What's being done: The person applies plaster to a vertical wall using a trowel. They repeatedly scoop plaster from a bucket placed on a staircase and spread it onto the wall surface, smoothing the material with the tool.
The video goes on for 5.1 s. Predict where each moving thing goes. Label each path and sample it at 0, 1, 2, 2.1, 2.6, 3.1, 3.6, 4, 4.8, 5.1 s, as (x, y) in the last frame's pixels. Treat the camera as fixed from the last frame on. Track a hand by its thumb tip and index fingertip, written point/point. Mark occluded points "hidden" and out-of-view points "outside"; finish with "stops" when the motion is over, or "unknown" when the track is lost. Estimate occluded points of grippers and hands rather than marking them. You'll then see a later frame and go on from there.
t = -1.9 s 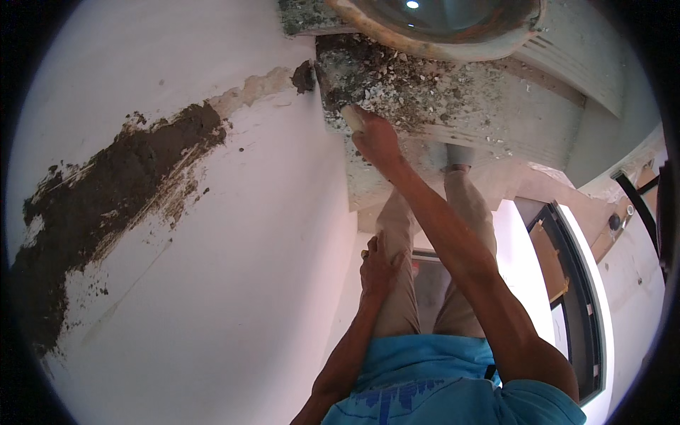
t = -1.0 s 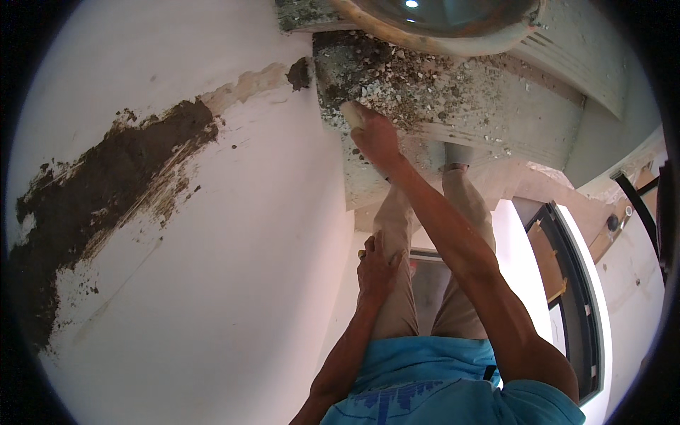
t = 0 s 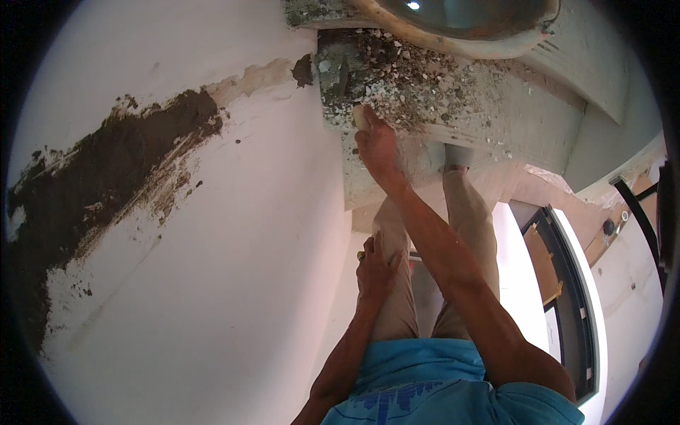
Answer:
steel trowel with wooden handle: (346, 85) (332, 88) (330, 83) (334, 82) (352, 78) (336, 81) (336, 93) (333, 87) (335, 87) (335, 80)
right hand: (361, 133)/(364, 107) (358, 122)/(356, 96) (353, 122)/(351, 99) (352, 121)/(350, 99) (358, 123)/(363, 107) (356, 119)/(362, 98) (364, 128)/(365, 107) (356, 124)/(355, 98) (360, 123)/(358, 100) (369, 110)/(364, 87)

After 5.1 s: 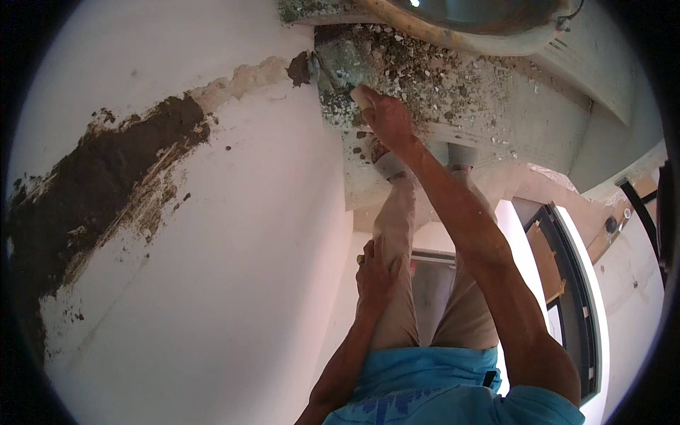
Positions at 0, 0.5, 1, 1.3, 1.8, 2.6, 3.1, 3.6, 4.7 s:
steel trowel with wooden handle: (335, 80) (335, 83) (342, 70) (340, 79) (357, 73) (357, 66) (351, 74) (355, 77) (343, 98)
right hand: (371, 111)/(365, 87) (363, 116)/(360, 91) (364, 106)/(368, 81) (361, 122)/(363, 96) (375, 108)/(377, 89) (385, 99)/(382, 75) (371, 109)/(374, 88) (377, 112)/(380, 91) (368, 127)/(368, 105)

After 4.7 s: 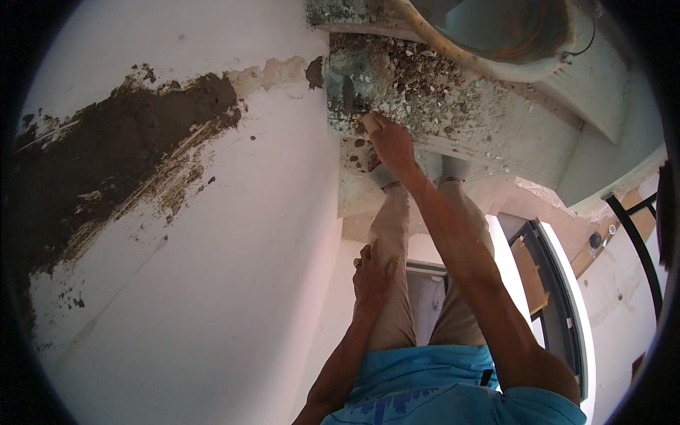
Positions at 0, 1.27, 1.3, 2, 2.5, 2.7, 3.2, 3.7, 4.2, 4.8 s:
steel trowel with wooden handle: (352, 102) (598, 90) (612, 74) outside (520, 6) (522, 6) hidden (368, 213) (355, 265) (362, 264)
left hand: (395, 262)/(375, 243) (384, 264)/(370, 249) (383, 266)/(369, 251) (381, 307)/(376, 298) (374, 308)/(362, 287) (373, 321)/(357, 299) (359, 341)/(341, 312) (495, 295)/(487, 240) (383, 310)/(370, 296) (381, 309)/(371, 297)
right hand: (374, 132)/(375, 111) (600, 212)/(601, 157) (620, 201)/(619, 149) (553, 19)/(543, 5) (562, 32)/(553, 18) (562, 29)/(554, 18) (639, 125)/(616, 83) (487, 274)/(495, 219) (450, 14)/(451, 14) outside

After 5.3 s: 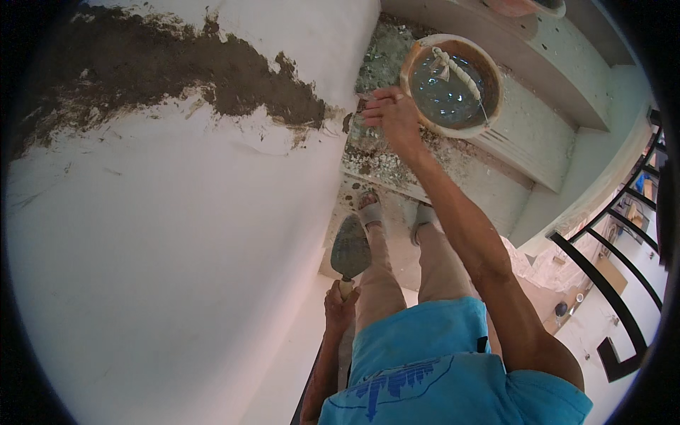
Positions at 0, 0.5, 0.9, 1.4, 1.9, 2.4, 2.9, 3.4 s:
left hand: (358, 290)/(352, 285) (357, 291)/(348, 286) (354, 293)/(346, 289) (345, 297)/(339, 293) (356, 294)/(348, 291) (354, 297)/(347, 292) (351, 292)/(344, 289) (352, 287)/(346, 283)
right hand: (381, 101)/(374, 94) (438, 94)/(440, 94) (436, 121)/(428, 127) (364, 115)/(361, 110) (439, 108)/(437, 104) (441, 89)/(438, 96) (424, 155)/(417, 155) (406, 145)/(398, 137)

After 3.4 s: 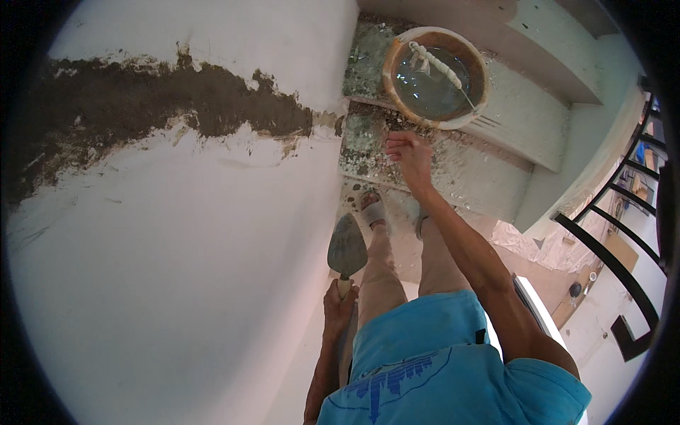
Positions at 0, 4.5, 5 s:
steel trowel with wooden handle: (346, 253) outside outside
right hand: (397, 142)/(389, 135) outside outside

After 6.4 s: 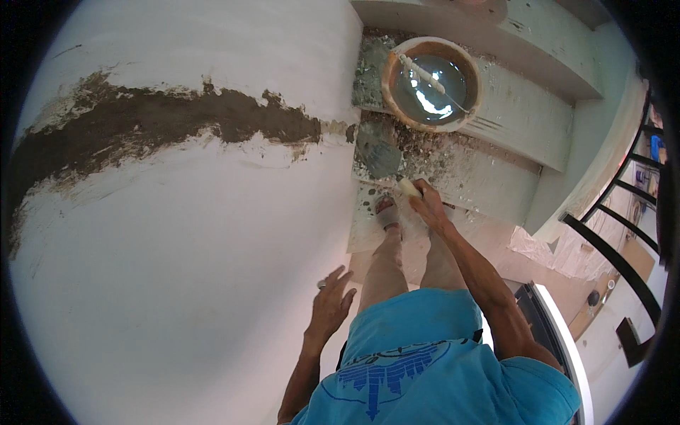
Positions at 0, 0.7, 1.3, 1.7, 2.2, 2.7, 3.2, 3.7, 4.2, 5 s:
steel trowel with wooden handle: (385, 164) (360, 155) (340, 153) (322, 161) (338, 160) (319, 163) (337, 171) (326, 166) (324, 166) (337, 158)
left hand: (354, 292)/(351, 273) (346, 299)/(342, 288) (343, 297)/(340, 288) (343, 296)/(341, 285) (340, 294)/(340, 285) stops
right hand: (410, 199)/(412, 187) (385, 192)/(390, 177) (365, 198)/(370, 182) (335, 213)/(340, 194) (360, 205)/(366, 186) (335, 218)/(341, 195) (354, 214)/(361, 194) (342, 211)/(349, 196) (344, 217)/(351, 200) (355, 209)/(360, 192)

